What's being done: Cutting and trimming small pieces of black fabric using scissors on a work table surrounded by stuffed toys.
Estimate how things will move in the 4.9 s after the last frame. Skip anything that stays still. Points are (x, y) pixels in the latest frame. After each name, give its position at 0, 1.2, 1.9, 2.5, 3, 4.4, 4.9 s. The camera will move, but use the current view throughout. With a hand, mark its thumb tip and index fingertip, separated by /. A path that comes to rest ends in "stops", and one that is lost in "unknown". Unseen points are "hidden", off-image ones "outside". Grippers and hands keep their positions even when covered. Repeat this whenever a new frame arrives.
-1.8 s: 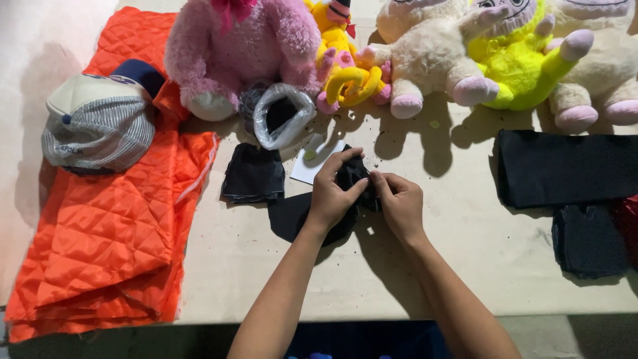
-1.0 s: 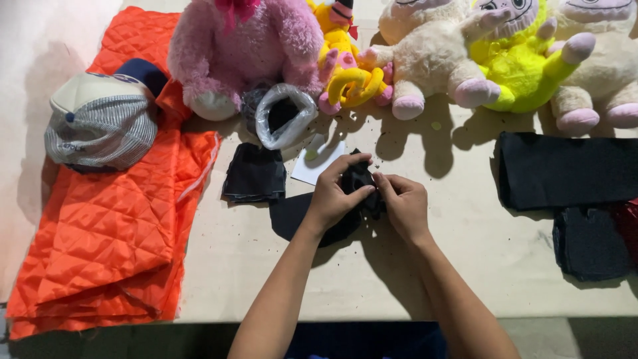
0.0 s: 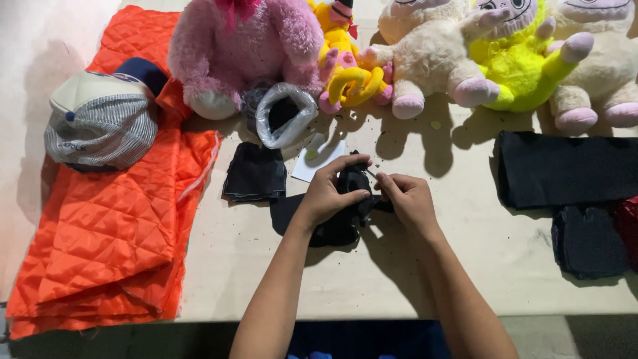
small black thread snips: (375, 177) (375, 184) (373, 181) (392, 164) (397, 170) (392, 179) (381, 183)
left hand: (372, 196)/(370, 156) (376, 203)/(377, 161) (375, 202)/(374, 158) (380, 205)/(382, 159) (371, 179)/(367, 156) (354, 190)/(369, 181) (358, 180)/(354, 164)
right hand: (380, 173)/(377, 192) (376, 177)/(373, 193) (378, 175)/(375, 192) (377, 170)/(381, 159) (374, 176)/(379, 162) (374, 180)/(378, 170) (390, 168)/(374, 173)

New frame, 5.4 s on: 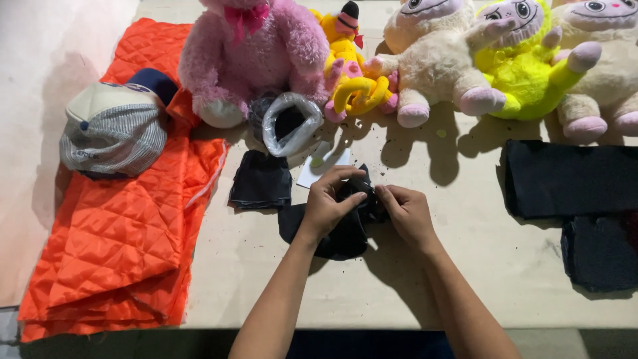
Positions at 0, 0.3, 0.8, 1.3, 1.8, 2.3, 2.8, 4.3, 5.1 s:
small black thread snips: hidden hidden hidden (374, 185) (376, 192) (376, 188) (376, 184) (394, 179) (396, 186)
left hand: (368, 195)/(364, 171) (371, 198)/(369, 173) (373, 200)/(371, 174) (374, 199)/(368, 169) (377, 209)/(374, 175) (378, 210)/(375, 175) (371, 198)/(367, 169) (357, 179)/(363, 175) (359, 179)/(362, 174)
right hand: (381, 186)/(372, 197) (379, 186)/(373, 198) (377, 185)/(371, 197) (379, 185)/(373, 196) (378, 187)/(371, 195) (376, 189)/(371, 197) (381, 183)/(377, 189) (383, 182)/(379, 174) (375, 194)/(376, 191)

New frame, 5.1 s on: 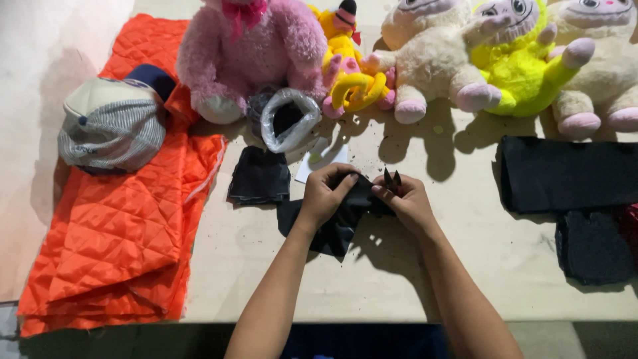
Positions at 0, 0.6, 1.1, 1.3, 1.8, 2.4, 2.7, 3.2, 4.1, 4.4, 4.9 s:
small black thread snips: (393, 182) (370, 180) (377, 177) (372, 183) (370, 182) (370, 183) (371, 182) (370, 183) (376, 179) (383, 183) (395, 189)
left hand: (356, 175)/(359, 170) (360, 179)/(364, 176) (363, 180)/(368, 177) (362, 181)/(367, 177) (362, 182)/(367, 179) (363, 184)/(368, 181) (363, 184)/(368, 181) (363, 184)/(368, 181) (359, 178)/(363, 174) (342, 164)/(347, 163) (340, 161)/(345, 164)
right hand: (372, 190)/(373, 187) (377, 177)/(369, 182) (380, 175)/(372, 187) (375, 178)/(369, 187) (378, 176)/(371, 185) (375, 178)/(371, 185) (378, 178)/(373, 184) (376, 180)/(373, 185) (384, 179)/(370, 180) (376, 204)/(365, 189) (376, 201)/(372, 191)

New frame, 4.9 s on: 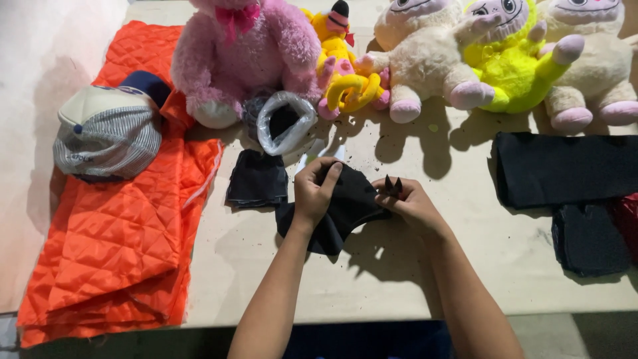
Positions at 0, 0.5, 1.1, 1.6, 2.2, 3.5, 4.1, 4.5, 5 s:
small black thread snips: (393, 188) (394, 189) (372, 179) (369, 180) (371, 178) (377, 174) (403, 188) (409, 181) (397, 209)
left hand: (338, 162)/(342, 165) (364, 186)/(348, 186) (359, 179)/(357, 173) (360, 179)/(359, 175) (361, 179)/(360, 175) (362, 181)/(362, 175) (344, 166)/(344, 163) (342, 164)/(341, 162) (357, 173)/(356, 163)
right hand: (375, 201)/(370, 191) (372, 196)/(369, 190) (374, 178)/(370, 181) (370, 181)/(368, 180) (374, 179)/(371, 181) (378, 176)/(374, 179) (381, 197)/(375, 193) (390, 195)/(381, 184) (386, 228)/(365, 218)

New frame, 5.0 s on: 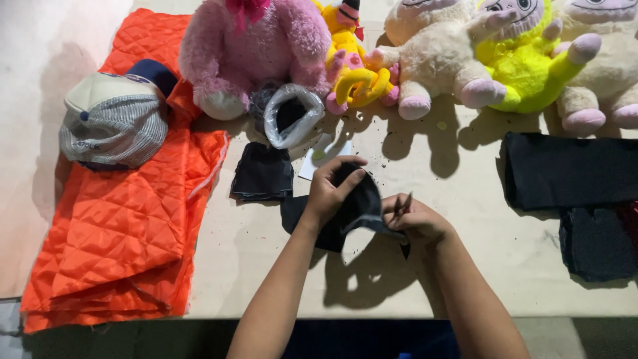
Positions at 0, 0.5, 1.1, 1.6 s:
black fabric piece: (353, 207) (404, 161) (381, 171) (373, 165)
small black thread snips: (403, 206) (442, 167) (421, 169) (411, 168)
left hand: (364, 169)/(363, 158) (343, 161)/(366, 166) (358, 165)/(362, 181) (377, 183)/(371, 178)
right hand: (391, 225)/(369, 214) (425, 168)/(420, 188) (400, 163)/(395, 175) (392, 165)/(394, 172)

